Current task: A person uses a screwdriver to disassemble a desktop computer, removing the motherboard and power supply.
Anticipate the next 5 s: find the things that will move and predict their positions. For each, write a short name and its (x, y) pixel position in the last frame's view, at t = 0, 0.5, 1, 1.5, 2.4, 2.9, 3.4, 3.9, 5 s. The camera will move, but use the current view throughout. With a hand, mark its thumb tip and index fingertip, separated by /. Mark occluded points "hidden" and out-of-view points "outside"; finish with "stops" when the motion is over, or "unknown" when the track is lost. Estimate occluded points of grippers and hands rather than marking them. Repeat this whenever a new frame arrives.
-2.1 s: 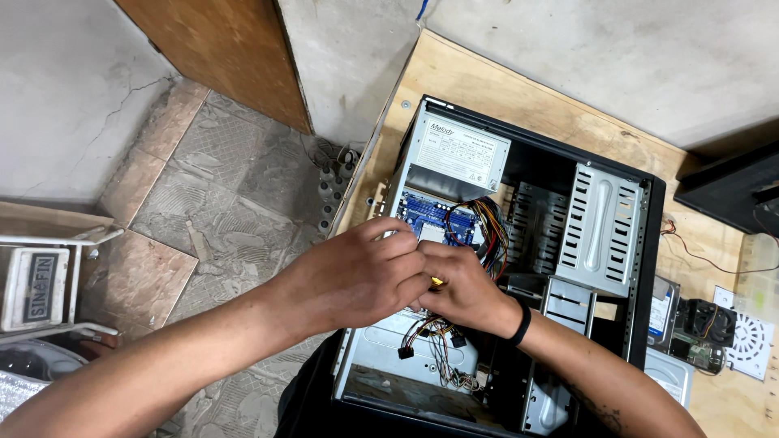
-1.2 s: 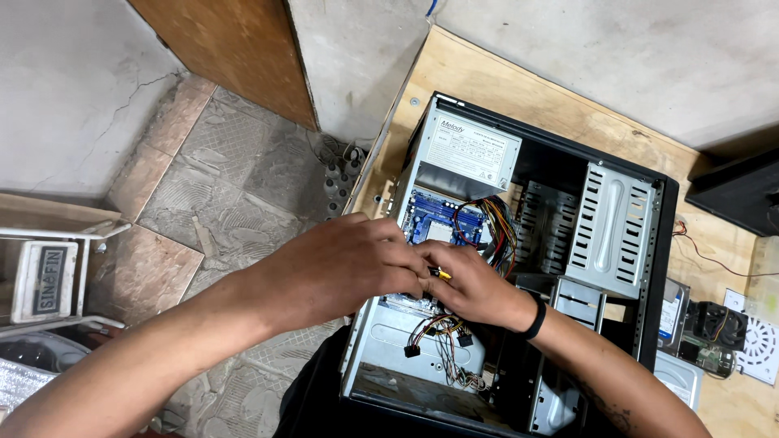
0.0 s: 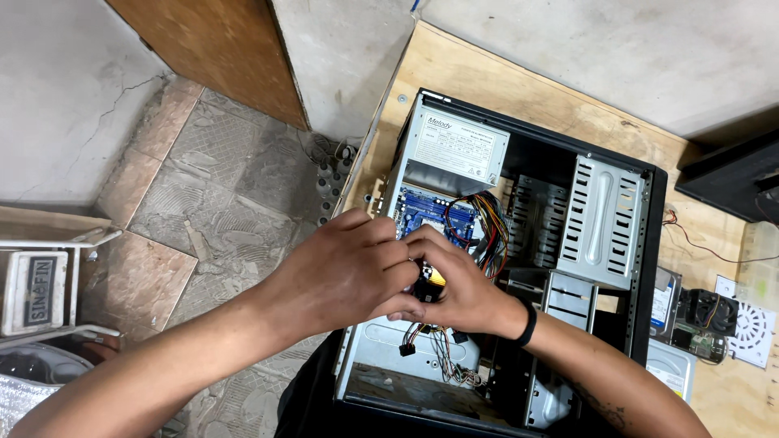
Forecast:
red-handled screwdriver: hidden hidden hidden hidden hidden (420, 267) (551, 239) (741, 301) outside
left hand: (417, 297)/(389, 277) (382, 305)/(424, 305) (409, 299)/(397, 280) (383, 310)/(412, 296) (386, 312)/(399, 291) (423, 292)/(400, 256) (428, 257)/(421, 251) (569, 309)/(563, 301) (761, 338)/outside
right hand: (396, 305)/(393, 259) (410, 278)/(390, 280) (389, 313)/(400, 271) (407, 281)/(395, 290) (389, 304)/(387, 281) (410, 287)/(404, 260) (582, 239)/(588, 198) outside (763, 341)/(767, 334)

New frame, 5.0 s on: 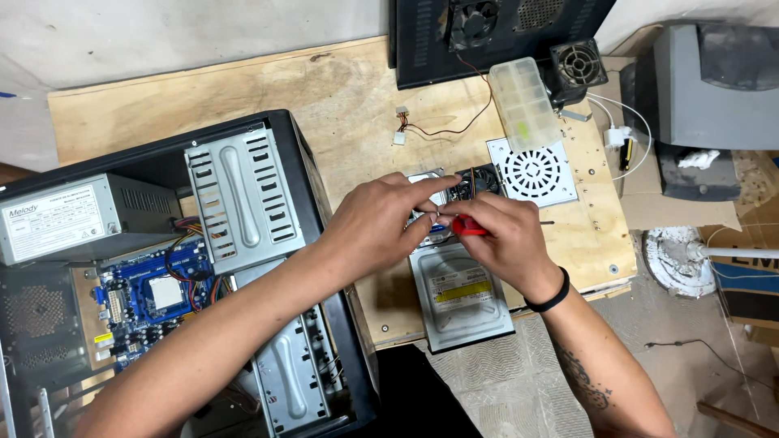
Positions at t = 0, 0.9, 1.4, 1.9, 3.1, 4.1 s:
red-handled screwdriver: (481, 225) (467, 220) (480, 210) (393, 165) hidden hidden
black computer case: (183, 298) (183, 298) (183, 298) (183, 298) (272, 268) (218, 286)
left hand: (429, 217)/(454, 182) (248, 258)/(244, 231) (228, 268)/(223, 242) (56, 341)/(42, 322) (105, 346)/(110, 326) (120, 356)/(126, 326)
right hand: (448, 214)/(443, 206) (430, 210)/(429, 220) (431, 205)/(442, 201) (382, 166)/(383, 140) (404, 196)/(404, 171) (230, 323)/(232, 317)

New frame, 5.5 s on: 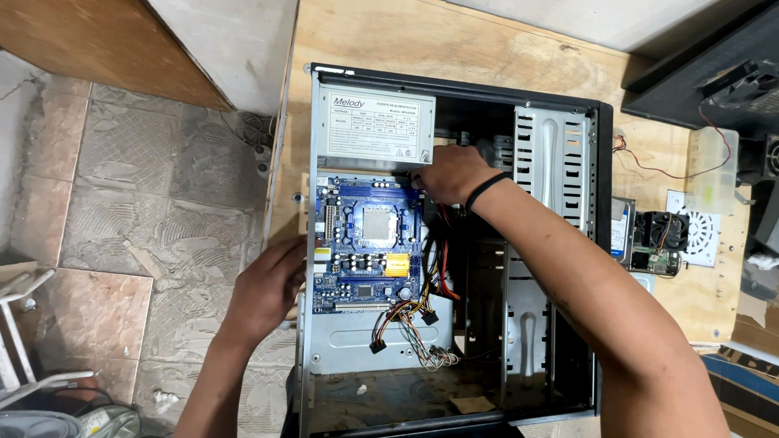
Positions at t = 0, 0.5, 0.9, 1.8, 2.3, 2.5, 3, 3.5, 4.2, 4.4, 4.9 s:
blue motherboard: (369, 243) (368, 245) (373, 248) (422, 250) (425, 236) (415, 227) (401, 215) (405, 212) (406, 202) (404, 197) (409, 206)
left hand: (308, 274)/(315, 247) (303, 275)/(312, 247) (304, 274)/(310, 251) (273, 252)/(281, 236) (355, 231)/(365, 225) (348, 225)/(356, 233) (339, 228)/(359, 234) (352, 224)/(365, 229) (351, 211)/(366, 211) (343, 204)/(359, 206) (352, 212)/(370, 213)
right hand: (420, 176)/(430, 190) (424, 180)/(426, 185) (427, 191)/(423, 197) (512, 213)/(502, 235) (563, 220)/(528, 224) (576, 199)/(538, 182) (460, 316)/(463, 311) (461, 314)/(464, 313) (461, 316)/(465, 318) (458, 308)/(461, 302) (459, 302)/(461, 302)

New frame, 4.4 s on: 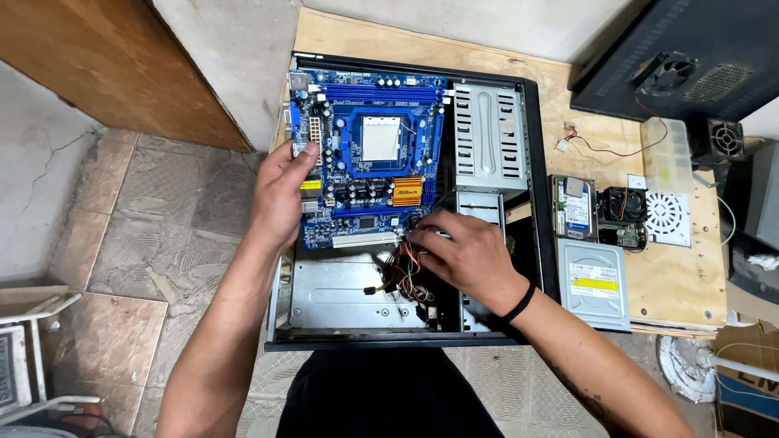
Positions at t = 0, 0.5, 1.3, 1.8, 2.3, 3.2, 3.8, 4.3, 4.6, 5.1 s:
blue motherboard: (369, 161) (370, 162) (371, 165) (357, 157) (423, 163) (658, 302) (619, 289) (602, 283) (600, 282) (596, 286)
left hand: (310, 145)/(324, 152) (313, 143)/(330, 151) (316, 145)/(331, 159) (299, 137)/(317, 146) (333, 135)/(344, 147) outside/(633, 430) (581, 304)/(557, 273) (557, 298)/(534, 273) (560, 295)/(534, 270) (513, 360)/(491, 325)
right hand: (415, 249)/(416, 238) (418, 246)/(418, 244) (410, 254)/(414, 244) (440, 256)/(431, 229) (475, 196)/(473, 161) (685, 315)/(670, 299) (621, 302)/(621, 291) (613, 299)/(612, 287) (609, 300)/(609, 286) (638, 334)/(627, 334)

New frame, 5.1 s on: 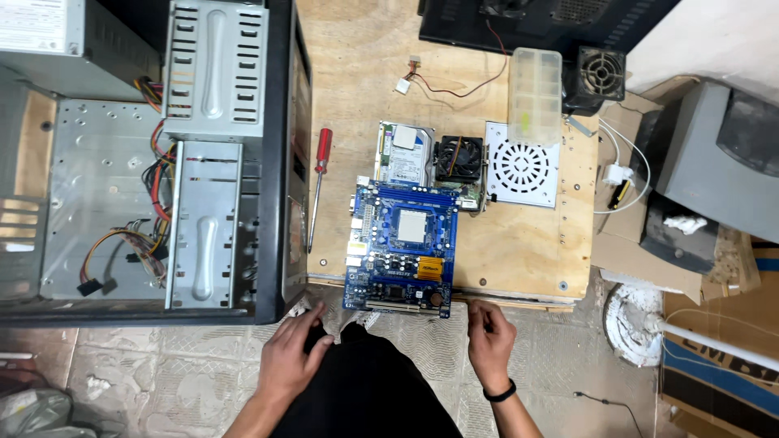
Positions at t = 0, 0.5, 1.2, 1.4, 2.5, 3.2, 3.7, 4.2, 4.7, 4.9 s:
black computer case: (140, 158) (140, 158) (140, 158) (140, 158) (190, 170) (201, 172) (189, 172) (203, 172) (210, 167) (206, 162)
gray power supply with cables: (73, 43) (73, 43) (73, 43) (73, 43) (73, 43) (73, 43) (73, 43) (69, 54) (72, 69) (53, 79)
left hand: (328, 334)/(313, 296) (194, 385)/(197, 385) (153, 390)/(161, 366) (110, 356)/(122, 357) outside outside outside outside outside outside
right hand: (473, 307)/(467, 306) (431, 363)/(429, 363) (340, 336)/(337, 330) (344, 329)/(343, 323) (270, 327)/(322, 295) (264, 280)/(309, 246) (21, 122)/(14, 106) (45, 88)/outside (55, 96)/(29, 13) (50, 102)/outside

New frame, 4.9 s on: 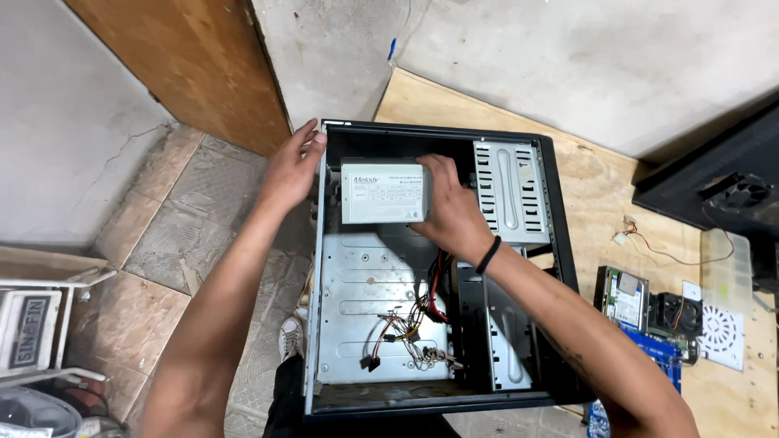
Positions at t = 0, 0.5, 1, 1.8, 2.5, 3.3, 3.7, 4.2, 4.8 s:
gray power supply with cables: (385, 192) (392, 248) (413, 276) outside outside outside outside outside outside
left hand: (320, 133)/(319, 119) (380, 305)/(353, 203) outside outside outside outside outside outside outside
right hand: (416, 222)/(418, 163) (431, 287)/(453, 231) (468, 310)/(467, 291) outside outside outside outside outside outside

